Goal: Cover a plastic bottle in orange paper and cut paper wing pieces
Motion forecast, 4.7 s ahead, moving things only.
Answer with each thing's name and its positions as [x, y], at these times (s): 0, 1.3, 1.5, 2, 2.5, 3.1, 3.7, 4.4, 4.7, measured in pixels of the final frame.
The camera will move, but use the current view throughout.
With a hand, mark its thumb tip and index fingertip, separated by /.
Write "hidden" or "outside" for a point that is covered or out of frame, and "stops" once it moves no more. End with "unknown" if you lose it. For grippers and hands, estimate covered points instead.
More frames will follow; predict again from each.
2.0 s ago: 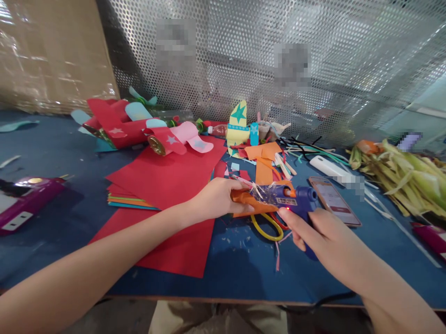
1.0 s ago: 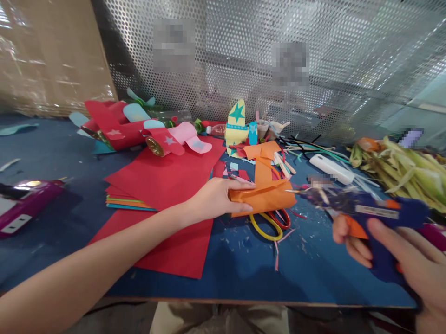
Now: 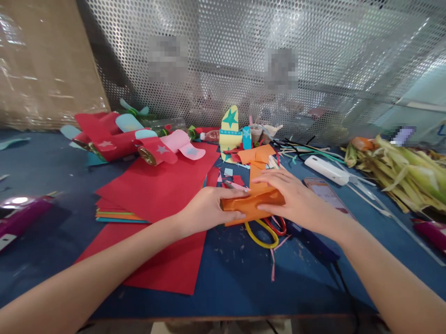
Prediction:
left hand: [243, 215]/[247, 195] [244, 217]/[250, 195] [244, 217]/[250, 195] [234, 205]/[245, 197] [235, 206]/[242, 203] [241, 207]/[243, 209] [245, 215]/[240, 211] [242, 230]/[247, 188] [239, 223]/[246, 185]
right hand: [259, 204]/[253, 184] [262, 197]/[257, 194] [262, 197]/[257, 195] [261, 197]/[257, 195] [264, 198]/[263, 202] [269, 203]/[261, 205] [280, 209]/[271, 203] [286, 211]/[273, 203] [266, 197]/[258, 185]

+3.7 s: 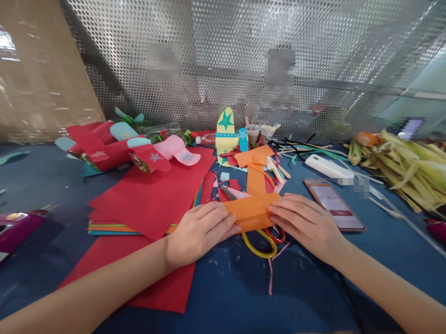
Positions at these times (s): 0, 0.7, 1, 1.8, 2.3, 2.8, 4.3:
green plastic bottle wrapped in orange paper: [251, 212] [249, 212] [251, 213] [254, 158] [253, 186] [254, 182] [244, 166]
left hand: [238, 226]/[234, 221] [237, 240]/[242, 195] [234, 233]/[241, 191] [251, 111]/[235, 101] [265, 139]/[263, 136] [252, 124]/[256, 135] [233, 123]/[215, 107]
right hand: [277, 217]/[266, 211] [282, 220]/[269, 211] [261, 205]/[253, 191] [262, 168]/[253, 156] [264, 160]/[263, 148] [271, 151]/[246, 154] [242, 181]/[245, 162]

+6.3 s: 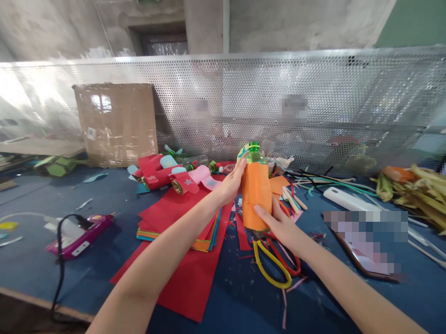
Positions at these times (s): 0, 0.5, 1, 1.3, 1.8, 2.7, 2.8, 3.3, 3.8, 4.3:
green plastic bottle wrapped in orange paper: [256, 191] [258, 199] [256, 206] [264, 210] [259, 190] [258, 194] [259, 195] [261, 213] [258, 206] [257, 207]
blue hot glue gun: [329, 272] [329, 272] [329, 272] [329, 272] [329, 272] [329, 272] [329, 272] [329, 272] [329, 272] [303, 252]
left hand: [247, 159]/[258, 158] [260, 165]/[266, 158] [271, 177]/[277, 168] [273, 184]/[275, 175] [261, 171]/[256, 159] [262, 180]/[252, 153] [260, 175]/[250, 150] [250, 232]/[266, 197] [245, 221]/[245, 198] [243, 221]/[247, 201]
right hand: [254, 204]/[258, 189] [265, 193]/[265, 190] [273, 190]/[277, 182] [282, 182]/[274, 183] [275, 187]/[261, 186] [261, 196]/[263, 190] [261, 198]/[263, 188] [269, 222]/[262, 203] [308, 252]/[316, 247] [334, 280]/[339, 261]

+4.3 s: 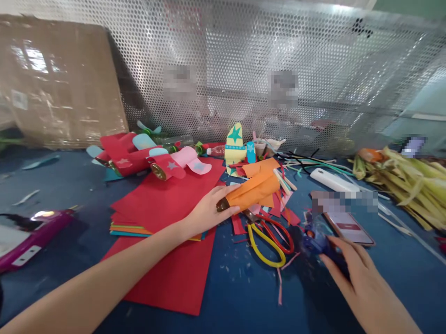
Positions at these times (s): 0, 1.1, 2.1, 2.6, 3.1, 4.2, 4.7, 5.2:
green plastic bottle wrapped in orange paper: [250, 191] [260, 205] [256, 200] [260, 204] [267, 218] stops
blue hot glue gun: [319, 243] [270, 274] [268, 270] [279, 272] [277, 276] [278, 272] [271, 274] [266, 274]
left hand: [238, 207]/[241, 186] [242, 231]/[250, 198] [218, 183]/[220, 174] [241, 215]/[245, 195] [243, 234]/[258, 209] [246, 234]/[260, 215] [245, 220]/[259, 214] [245, 217]/[259, 214]
right hand: [329, 257]/[329, 237] [267, 290]/[263, 277] [267, 290]/[264, 273] [269, 286]/[266, 271] [270, 288]/[267, 282] [272, 284]/[266, 274] [263, 288]/[260, 281] [261, 289]/[260, 287]

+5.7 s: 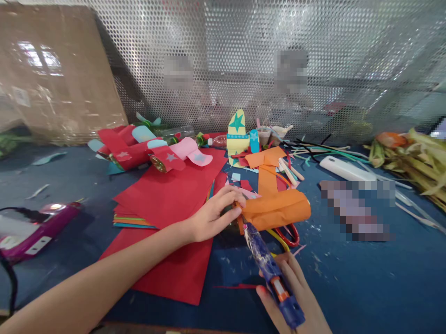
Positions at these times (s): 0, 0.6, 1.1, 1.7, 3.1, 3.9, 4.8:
blue hot glue gun: [269, 269] [275, 268] [277, 266] [272, 270] [289, 266] [300, 264] [305, 258]
right hand: [263, 281]/[261, 281] [267, 280]/[265, 276] [269, 277]/[266, 273] [264, 281]/[258, 278] [283, 280]/[272, 265] [287, 276]/[283, 256] [301, 279]/[286, 273]

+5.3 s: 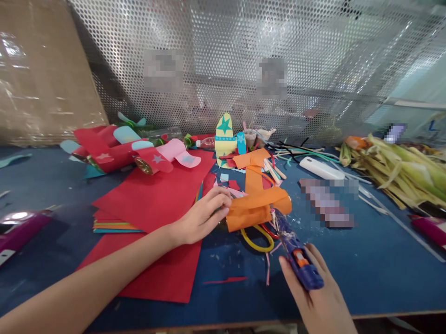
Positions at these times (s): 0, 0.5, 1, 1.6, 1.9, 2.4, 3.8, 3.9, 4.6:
green plastic bottle wrapped in orange paper: [256, 207] [256, 207] [255, 207] [256, 208] [257, 209] [257, 209] [254, 210] [255, 209] [253, 194]
blue hot glue gun: [294, 248] [299, 247] [306, 245] [337, 256] [298, 255] [295, 257] stops
left hand: [225, 207]/[228, 213] [225, 206]/[228, 214] [225, 207]/[227, 214] [226, 211]/[230, 215] [229, 211]/[232, 217] [228, 216]/[240, 219] [228, 218]/[241, 218] [229, 220]/[240, 220] [208, 175]/[219, 170]
right hand: [292, 272]/[280, 259] [293, 266]/[287, 252] [300, 261]/[293, 250] [313, 257]/[314, 257] [287, 259]/[302, 245] [292, 226]/[286, 222] [274, 199]/[266, 193] [271, 201]/[263, 192] [275, 186]/[269, 181]

